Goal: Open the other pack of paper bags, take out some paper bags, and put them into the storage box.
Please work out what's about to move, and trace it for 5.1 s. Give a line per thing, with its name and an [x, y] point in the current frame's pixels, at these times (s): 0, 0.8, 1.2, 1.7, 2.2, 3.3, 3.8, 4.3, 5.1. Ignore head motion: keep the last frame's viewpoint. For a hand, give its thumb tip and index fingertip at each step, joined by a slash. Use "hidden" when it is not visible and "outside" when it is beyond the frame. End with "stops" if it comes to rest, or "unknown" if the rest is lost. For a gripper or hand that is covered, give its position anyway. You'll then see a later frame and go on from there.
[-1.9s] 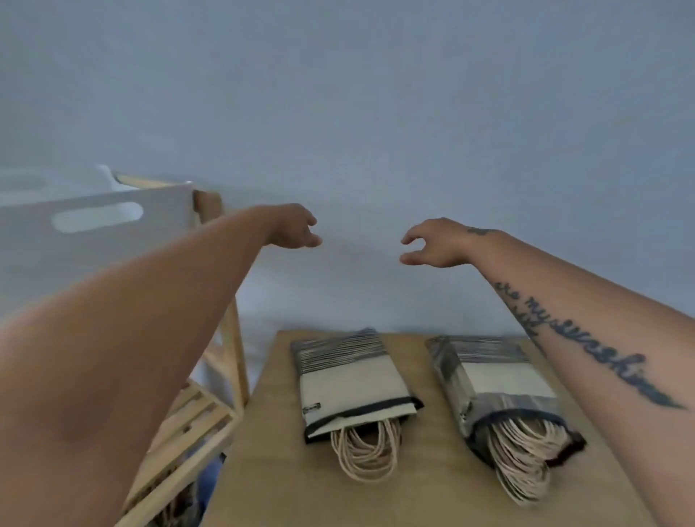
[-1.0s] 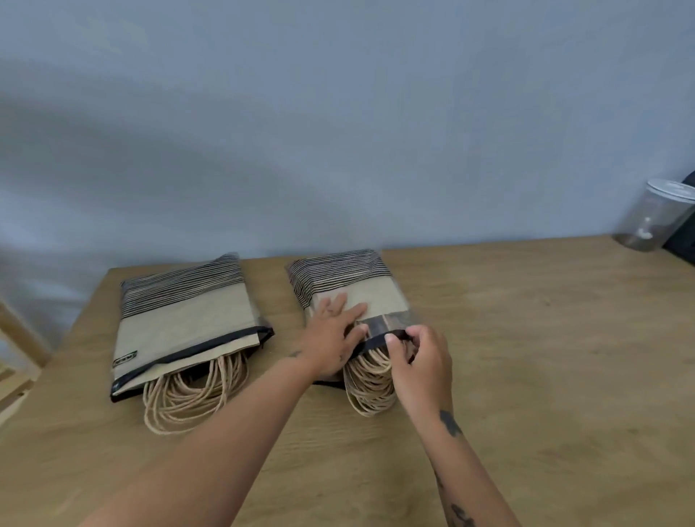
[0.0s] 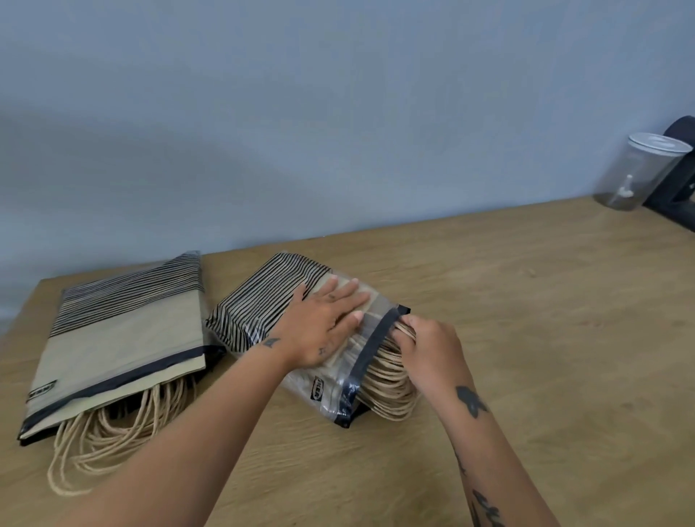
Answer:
striped plastic pack of small paper bags: [312, 331] [312, 313] [312, 336] [309, 334] [306, 330] [312, 319] [301, 315] [312, 313] [302, 335]
stack of brown paper bags: hidden [380, 346] [378, 366] [374, 353] [376, 357] [365, 383] [348, 388] [361, 408] [344, 465]
left hand: [364, 310]/[370, 286] [360, 291]/[372, 270] [356, 314]/[370, 293] [352, 314]/[364, 294] [349, 316]/[363, 293] [345, 325]/[355, 301] [332, 356]/[334, 327] [326, 351]/[315, 309] [330, 471]/[291, 406]
right hand: [396, 321]/[396, 317] [404, 315]/[403, 326] [413, 345]/[410, 358] [427, 343]/[428, 359] [410, 311]/[411, 301] [404, 361]/[414, 356] [362, 380]/[371, 352] [382, 413]/[406, 368] [370, 498]/[374, 426]

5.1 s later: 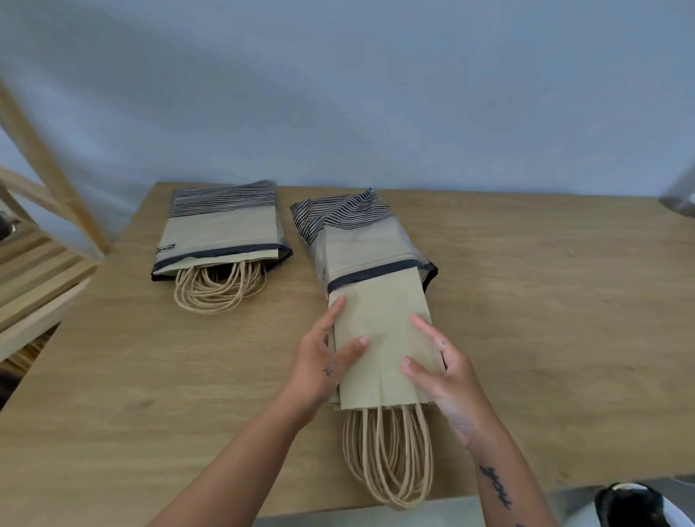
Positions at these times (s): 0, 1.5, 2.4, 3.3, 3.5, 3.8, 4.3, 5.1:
stack of brown paper bags: [380, 337] [209, 363] [252, 358] [262, 357] stops
left hand: [369, 336]/[344, 290] [181, 346]/[176, 307] [252, 343]/[249, 305] [253, 356]/[250, 311] [254, 357]/[254, 310] [254, 354]/[251, 310] [247, 359]/[245, 314] [250, 352]/[252, 310]
right hand: [396, 361]/[408, 315] [226, 387]/[224, 347] [260, 357]/[248, 347] [302, 356]/[270, 333] [291, 350]/[274, 338] [283, 357]/[276, 340] [304, 351]/[270, 334] [295, 357]/[253, 326]

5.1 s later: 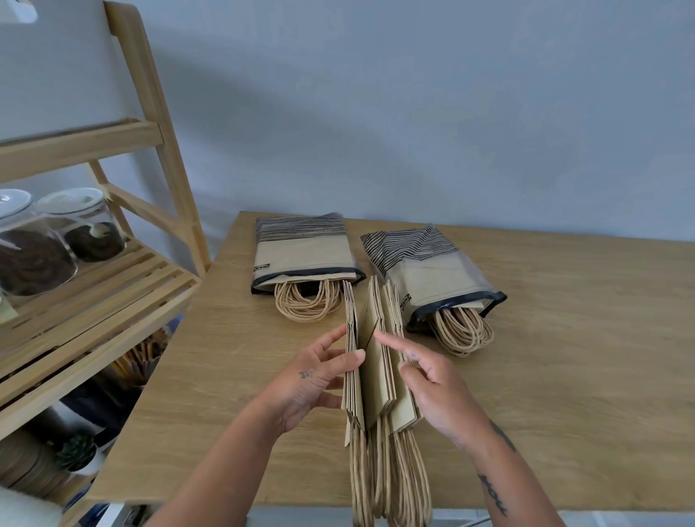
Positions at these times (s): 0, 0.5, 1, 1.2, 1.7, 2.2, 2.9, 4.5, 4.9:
stack of brown paper bags: [376, 359] [375, 358] [374, 359] [376, 359] [375, 360] [377, 360] [344, 345] outside outside
left hand: [370, 352]/[355, 321] [365, 355]/[357, 322] [367, 356]/[368, 331] [365, 355]/[369, 334] [355, 345]/[368, 325] [369, 399]/[363, 350] [350, 369]/[314, 317] outside unknown
right hand: [400, 361]/[372, 331] [386, 359]/[378, 347] [370, 383]/[377, 348] [371, 380]/[375, 345] [372, 360]/[348, 335] [397, 371]/[388, 351] [369, 378]/[364, 337] outside outside

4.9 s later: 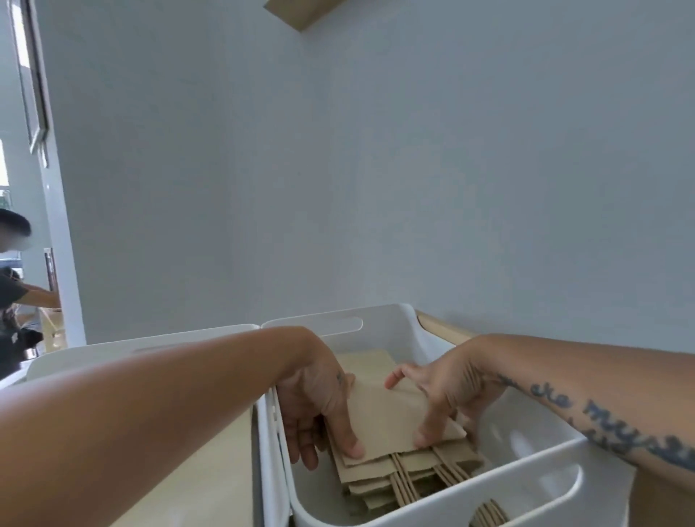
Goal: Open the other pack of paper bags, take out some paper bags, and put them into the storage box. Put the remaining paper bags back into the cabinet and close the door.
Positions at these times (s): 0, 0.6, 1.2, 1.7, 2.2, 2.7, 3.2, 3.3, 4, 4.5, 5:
stack of brown paper bags: [389, 413] [390, 433] [381, 426] hidden hidden hidden hidden hidden hidden hidden hidden
right hand: [419, 442]/[385, 390] [432, 459]/[387, 398] [544, 342]/[512, 312] outside unknown

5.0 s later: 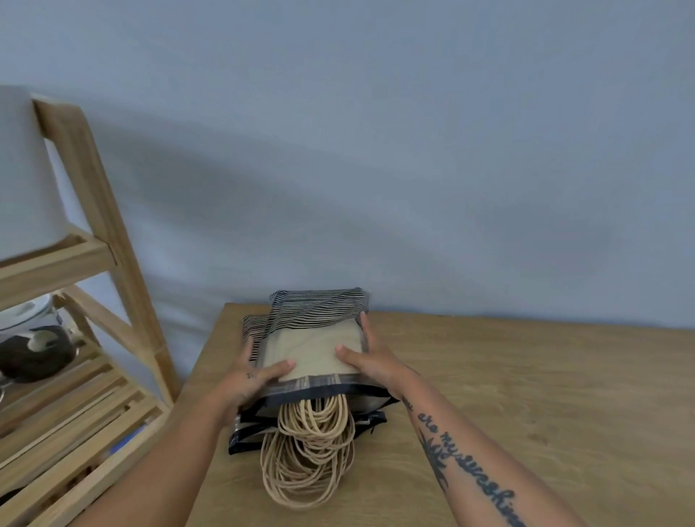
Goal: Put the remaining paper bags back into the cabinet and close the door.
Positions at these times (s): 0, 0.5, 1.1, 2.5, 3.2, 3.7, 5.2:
striped plastic pack of small paper bags: [314, 346] [305, 351] [318, 412] outside hidden outside outside
striped plastic pack of wide paper bags: [255, 418] [254, 411] [246, 489] hidden hidden outside outside
left hand: [304, 363]/[263, 329] [296, 369]/[263, 335] [302, 440]/[268, 381] outside unknown
right hand: [329, 349]/[358, 313] [320, 360]/[340, 336] [332, 423]/[339, 410] outside unknown

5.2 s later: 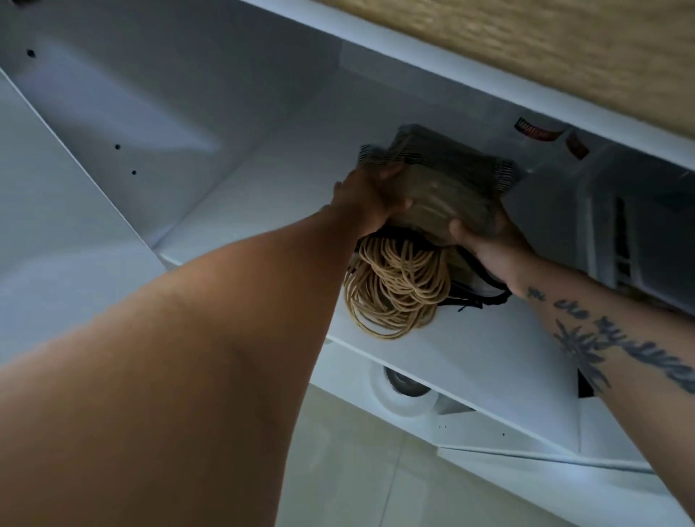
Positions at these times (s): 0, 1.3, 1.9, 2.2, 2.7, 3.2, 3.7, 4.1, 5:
striped plastic pack of small paper bags: [440, 196] [410, 244] [410, 244] [410, 244] [410, 244] [410, 244] [410, 244] [410, 244] hidden
striped plastic pack of wide paper bags: [386, 228] [408, 280] [408, 280] [408, 280] [408, 280] [408, 280] [408, 280] hidden hidden
white cabinet door: [60, 239] outside outside hidden hidden hidden hidden hidden hidden

